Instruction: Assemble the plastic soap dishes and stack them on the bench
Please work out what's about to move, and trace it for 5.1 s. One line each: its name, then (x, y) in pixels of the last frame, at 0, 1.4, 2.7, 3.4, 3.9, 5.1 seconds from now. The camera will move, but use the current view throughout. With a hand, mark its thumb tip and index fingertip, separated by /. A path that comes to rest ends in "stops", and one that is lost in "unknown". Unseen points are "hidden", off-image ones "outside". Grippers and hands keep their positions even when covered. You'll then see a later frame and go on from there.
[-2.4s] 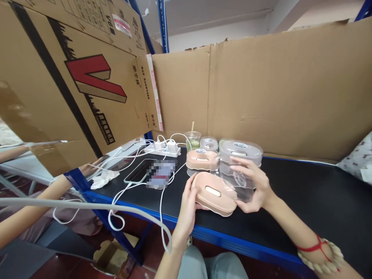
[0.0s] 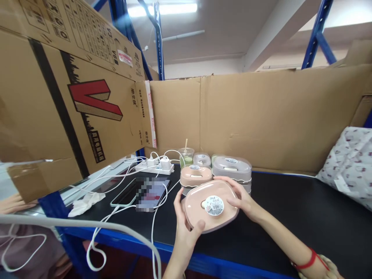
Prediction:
pink soap dish: (211, 208) (193, 163) (195, 166) stops
clear soap dish lid with sticker: (212, 205) (193, 157) (195, 159) stops
gray slotted soap dish insert: (231, 169) (231, 169) (231, 169) (232, 169) (236, 166) (249, 156)
clear soap dish lid with sticker: (231, 162) (231, 162) (231, 162) (231, 161) (234, 158) (255, 148)
left hand: (202, 217)/(183, 189) (189, 167)/(184, 154) (197, 184)/(202, 180) (262, 223)/(256, 221) (257, 217)/(255, 215) (234, 184)/(238, 183)
right hand: (226, 201)/(212, 179) (245, 178)/(231, 178) (253, 163)/(256, 160) (239, 170)/(235, 154) (238, 171)/(240, 156) (264, 160)/(258, 152)

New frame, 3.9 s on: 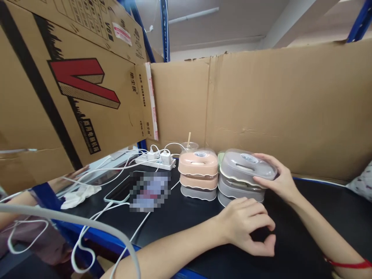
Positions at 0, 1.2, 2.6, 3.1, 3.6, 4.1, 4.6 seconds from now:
gray slotted soap dish insert: (248, 169) (267, 158) (280, 195) (280, 186) (317, 190) (329, 194) (329, 194)
clear soap dish lid with sticker: (248, 160) (285, 151) hidden outside stops
cream soap dish base: hidden (263, 187) (344, 272) (331, 263) (314, 241) (306, 230) (291, 193)
left hand: (273, 238)/(270, 233) (244, 192)/(249, 190) (314, 274)/(302, 260) (305, 267)/(296, 254) (298, 248)/(289, 240) (286, 237)/(290, 233) (294, 243)/(298, 242)
right hand: (251, 175)/(254, 157) (292, 166)/(279, 153) unknown

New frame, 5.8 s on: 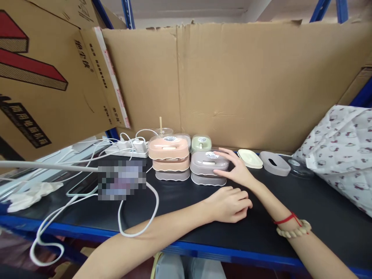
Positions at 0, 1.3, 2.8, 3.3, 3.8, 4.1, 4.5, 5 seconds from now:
gray slotted soap dish insert: (209, 163) (232, 160) (230, 163) (230, 163) (230, 163) (230, 163) (231, 159) (269, 154)
clear soap dish lid with sticker: (210, 157) (233, 157) (294, 159) (295, 162) stops
right hand: (213, 171)/(211, 154) (228, 166)/(239, 160) (286, 154)/(295, 156) (283, 157)/(285, 157) (282, 158)/(287, 155) (238, 159)/(237, 153) (229, 169)/(228, 160) (257, 160)/(260, 156)

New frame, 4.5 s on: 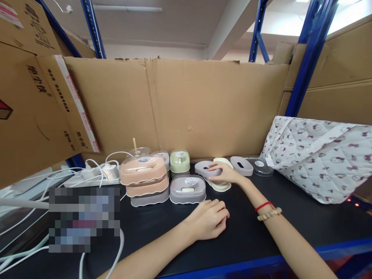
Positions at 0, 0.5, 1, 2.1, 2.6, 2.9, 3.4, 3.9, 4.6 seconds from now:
gray slotted soap dish insert: (208, 170) (240, 160) (239, 160) (241, 165) stops
cream soap dish base: (220, 184) (220, 184) (220, 184) (214, 183) (216, 178) (221, 162) (221, 165) (223, 167) (223, 167)
gray slotted soap dish insert: (188, 191) (188, 191) (188, 191) (188, 191) (188, 191) (188, 191) (188, 191) (184, 196) (200, 192)
clear soap dish lid with sticker: (189, 183) (189, 183) (189, 183) (189, 183) (189, 183) (189, 183) (189, 183) (184, 187) (236, 152)
left hand: (223, 216)/(225, 219) (224, 216)/(224, 220) (223, 216)/(224, 220) (225, 220)/(225, 221) (221, 212)/(222, 214) (224, 214)/(225, 216) (222, 215)/(223, 214) (198, 185)/(201, 171) (211, 196)/(214, 184)
right hand: (208, 180)/(206, 171) (232, 166)/(235, 162) (235, 165)/(238, 163) (217, 174)/(215, 168) (214, 180)/(211, 176) (217, 160)/(217, 162) (217, 168)/(215, 169) (191, 193)/(184, 182) (226, 154)/(232, 144)

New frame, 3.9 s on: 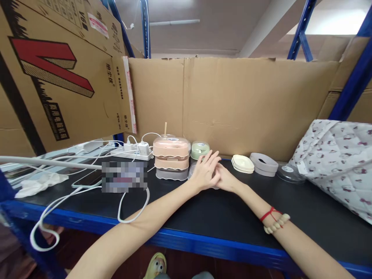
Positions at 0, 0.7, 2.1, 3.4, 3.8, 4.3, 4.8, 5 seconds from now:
gray slotted soap dish insert: (202, 178) (217, 176) (223, 178) (269, 153) (263, 158) (267, 158) stops
clear soap dish lid with sticker: (203, 170) (260, 147) (292, 169) stops
cream soap dish base: hidden hidden hidden (235, 187) (237, 187) (230, 156) (225, 159) (231, 154)
left hand: (217, 171)/(221, 160) (228, 182)/(233, 173) (228, 187)/(214, 160) (226, 194)/(225, 180) (228, 192)/(225, 183) (219, 163)/(218, 168) (215, 157)/(214, 167) (206, 156)/(210, 161)
right hand: (208, 178)/(202, 168) (248, 149)/(256, 141) (220, 182)/(214, 170) (255, 157)/(265, 153) (258, 161)/(260, 161) (243, 156)/(237, 153) (232, 157)/(229, 147) (240, 153)/(235, 148)

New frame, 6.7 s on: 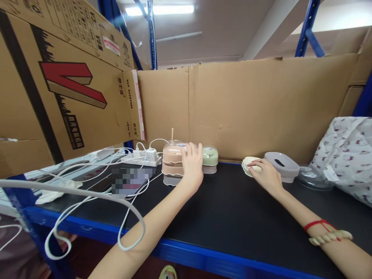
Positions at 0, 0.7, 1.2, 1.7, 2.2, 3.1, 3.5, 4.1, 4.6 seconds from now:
pink soap dish: (177, 155) (180, 152) (233, 166) (247, 197) (235, 189) (229, 188) (243, 199) (240, 195) (246, 199)
clear soap dish lid with sticker: (178, 146) (180, 146) (235, 163) (247, 188) (235, 180) (256, 148) (254, 150) (245, 157) (260, 150)
left hand: (193, 162)/(198, 145) (193, 159)/(198, 144) (227, 181)/(248, 176) (244, 211)/(243, 176) (235, 197)/(229, 174) (233, 196)/(224, 166) (242, 207)/(239, 186) (241, 205)/(234, 184) (245, 211)/(241, 189)
right hand: (250, 167)/(245, 168) (249, 167)/(245, 168) (242, 160)/(234, 156) (242, 182)/(230, 179) (241, 189)/(226, 174) (256, 153)/(254, 146) (248, 162)/(254, 150) (240, 168)/(245, 155) (252, 159)/(258, 150)

